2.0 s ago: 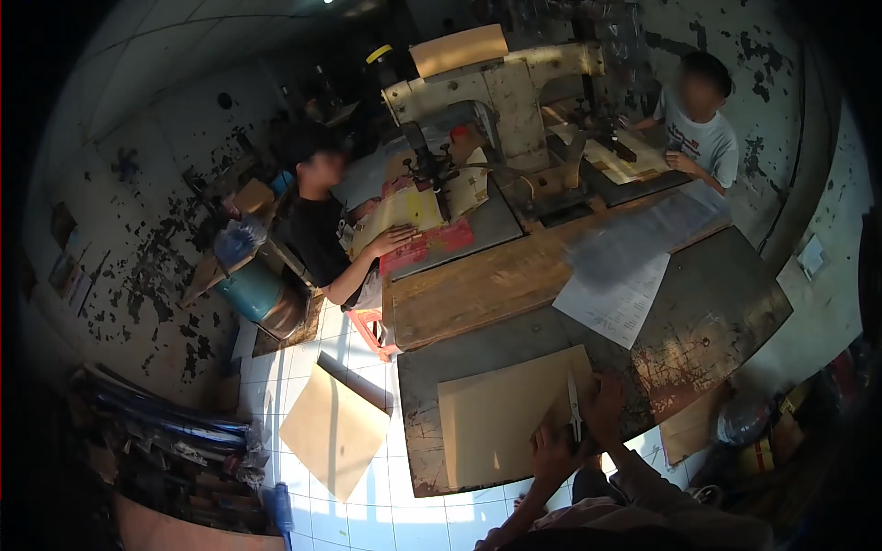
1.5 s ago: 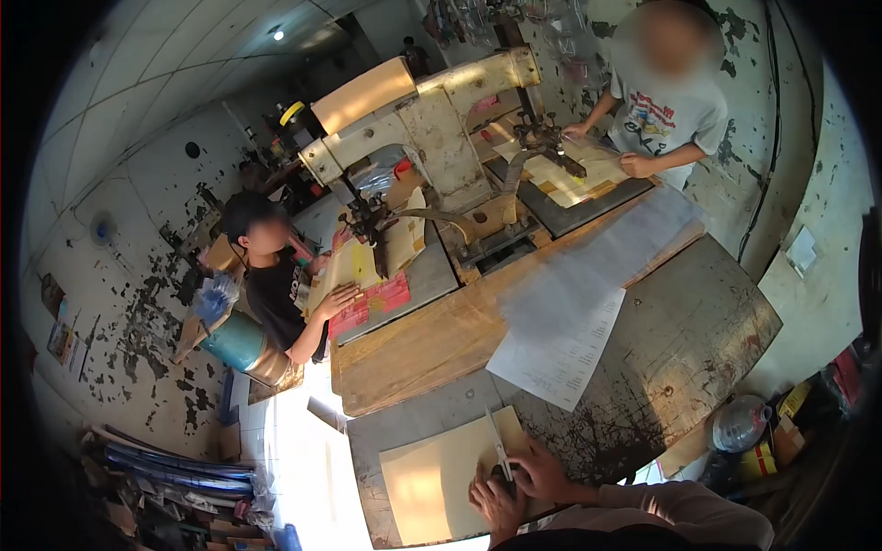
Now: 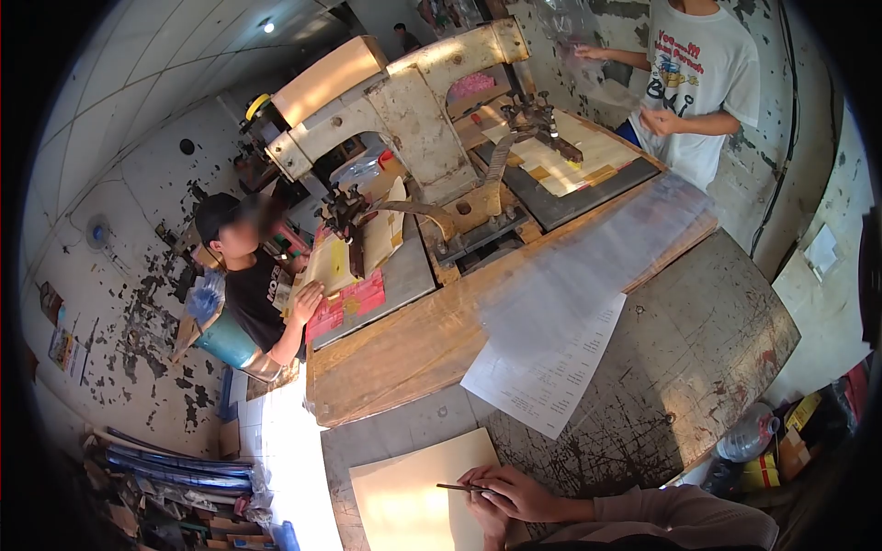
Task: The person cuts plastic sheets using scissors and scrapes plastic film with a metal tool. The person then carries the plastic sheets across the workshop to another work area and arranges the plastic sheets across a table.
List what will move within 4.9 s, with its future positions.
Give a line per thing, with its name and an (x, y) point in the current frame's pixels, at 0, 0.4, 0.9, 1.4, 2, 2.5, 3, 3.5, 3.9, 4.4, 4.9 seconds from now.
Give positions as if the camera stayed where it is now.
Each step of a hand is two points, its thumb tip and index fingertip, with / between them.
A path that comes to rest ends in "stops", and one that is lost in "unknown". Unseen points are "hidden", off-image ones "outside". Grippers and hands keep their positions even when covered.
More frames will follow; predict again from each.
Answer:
black-handled scissors: (471, 489) (474, 489) (468, 490) (472, 495) (461, 492) (467, 495) (469, 485) (438, 474) (393, 483) (412, 475) (414, 479)
clear plastic sheet: hidden hidden hidden hidden hidden hidden hidden (695, 332) (671, 370) (650, 384) (601, 395)
left hand: (500, 482)/(489, 470) (500, 484)/(474, 465) (504, 482)/(459, 466) (508, 484)/(478, 462) (500, 481)/(488, 467) (504, 481)/(474, 462) (496, 485)/(469, 466) (464, 488)/(453, 476) (414, 494)/(401, 493) (427, 481)/(418, 474) (580, 446)/(560, 419)
right hand: (488, 496)/(479, 485) (488, 500)/(481, 487) (491, 498)/(482, 488) (490, 500)/(479, 485) (487, 501)/(476, 485) (489, 498)/(479, 486) (491, 497)/(484, 486) (534, 472)/(529, 459) (603, 419)/(614, 387) (617, 412)/(611, 390) (620, 413)/(612, 387)

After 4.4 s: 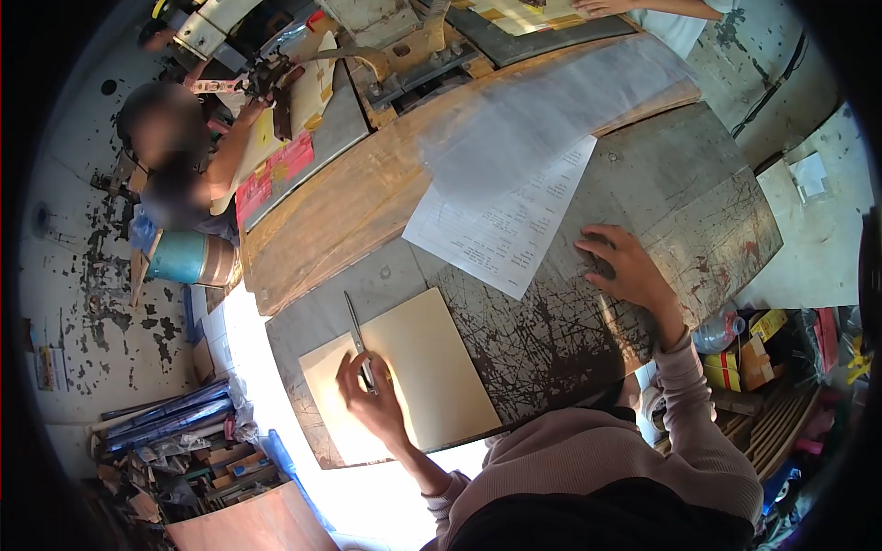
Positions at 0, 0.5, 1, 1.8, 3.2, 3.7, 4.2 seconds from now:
clear plastic sheet: (634, 241) (575, 247) (594, 260) (567, 270) (585, 293) (528, 339) (492, 250)
left hand: (375, 363)/(364, 356) (553, 311)/(526, 275) (545, 292)/(520, 271) (513, 323)/(513, 319) (521, 329)/(542, 346) (437, 403)/(470, 410) (328, 400)/(298, 376)
right hand: (595, 271)/(587, 243) (598, 273)/(588, 239) (584, 341)/(574, 311) (517, 318)/(512, 293) (532, 287)/(543, 295) (512, 268)/(550, 271) (507, 129)/(526, 179)

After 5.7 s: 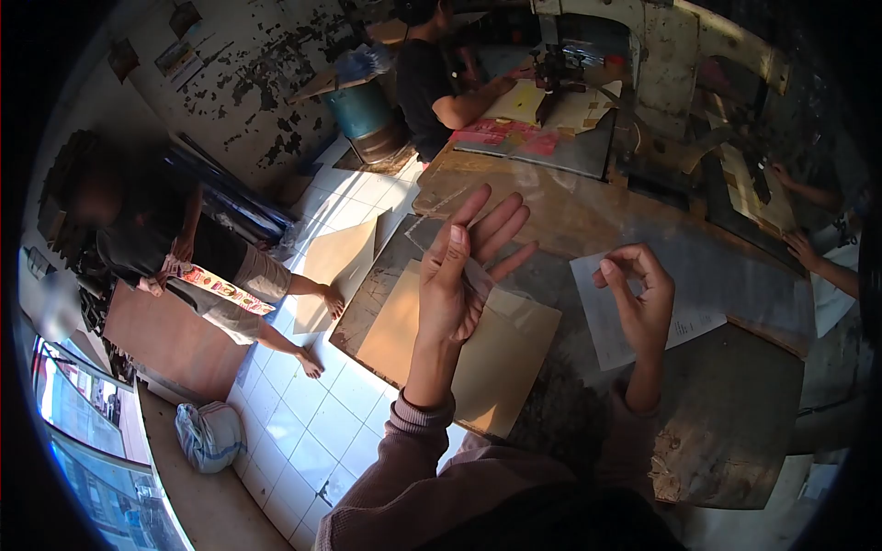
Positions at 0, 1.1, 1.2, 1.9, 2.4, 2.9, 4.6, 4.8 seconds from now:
clear plastic sheet: (531, 248) (471, 332) (469, 335) (471, 342) (472, 346) (469, 345) hidden (451, 349)
left hand: (453, 225)/(479, 188) (550, 358)/(547, 319) (556, 364)/(556, 319) unknown
right hand: (605, 260)/(610, 261) (709, 338)/(721, 317) (710, 374)/(721, 350) (694, 404)/(696, 399) (724, 420)/(724, 419) (723, 419)/(725, 417) unknown

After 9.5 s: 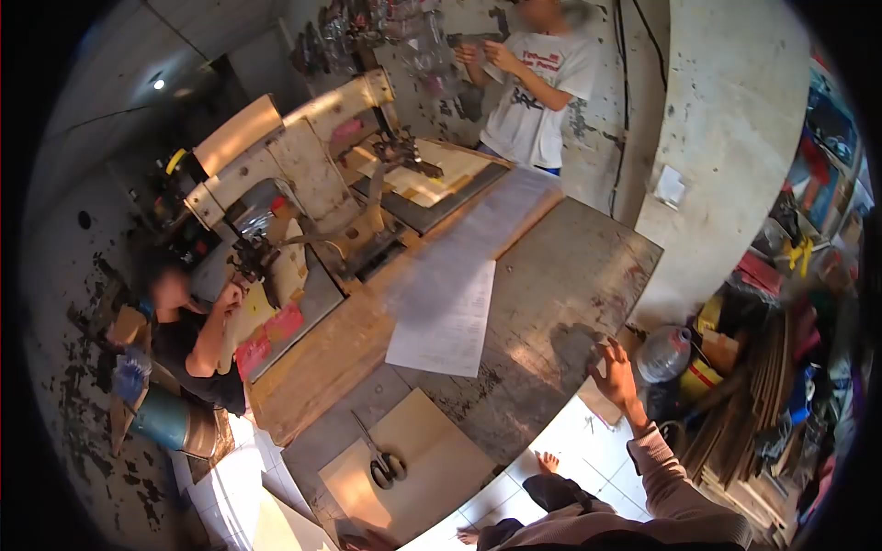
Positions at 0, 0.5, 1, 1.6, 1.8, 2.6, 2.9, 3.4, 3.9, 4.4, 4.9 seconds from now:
left hand: (358, 533)/(343, 537) (344, 539)/(334, 543) (327, 531)/(336, 540) (333, 539)/(333, 545) (341, 543)/(342, 550) (333, 548)/outside (332, 548)/outside (334, 546)/outside (331, 549)/outside outside outside
right hand: (590, 366)/(596, 342) (565, 341)/(574, 323) (570, 333)/(577, 322) (573, 327)/(579, 307) (578, 322)/(581, 301) (585, 312)/(586, 293) (580, 318)/(582, 298) (581, 316)/(586, 298) (578, 310)/(581, 305) (544, 238)/(534, 240) (493, 185)/(483, 198)

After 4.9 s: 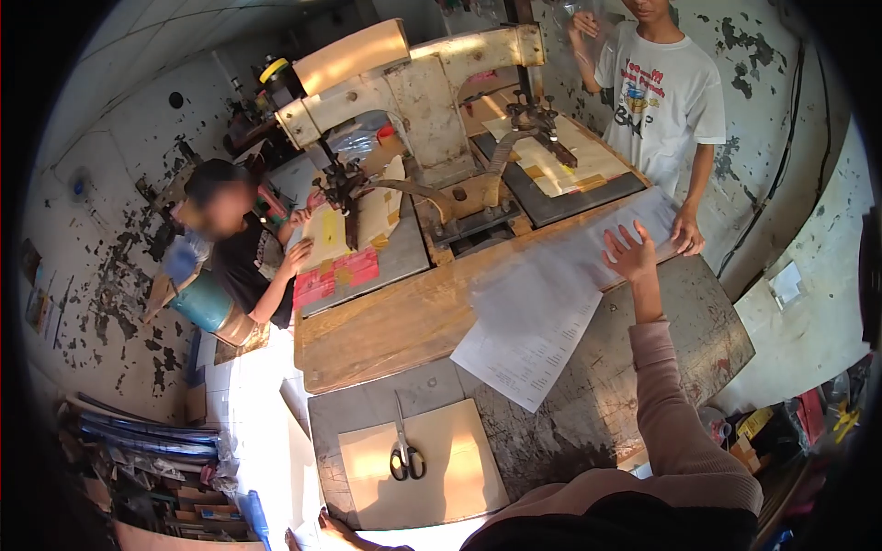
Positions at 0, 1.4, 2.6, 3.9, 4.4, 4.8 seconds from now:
clear plastic sheet with seam: (627, 234) (563, 440) hidden hidden hidden outside
left hand: (322, 509)/(319, 511) (493, 458)/(495, 432) unknown
right hand: (638, 221)/(620, 225) (610, 442)/(603, 446) unknown

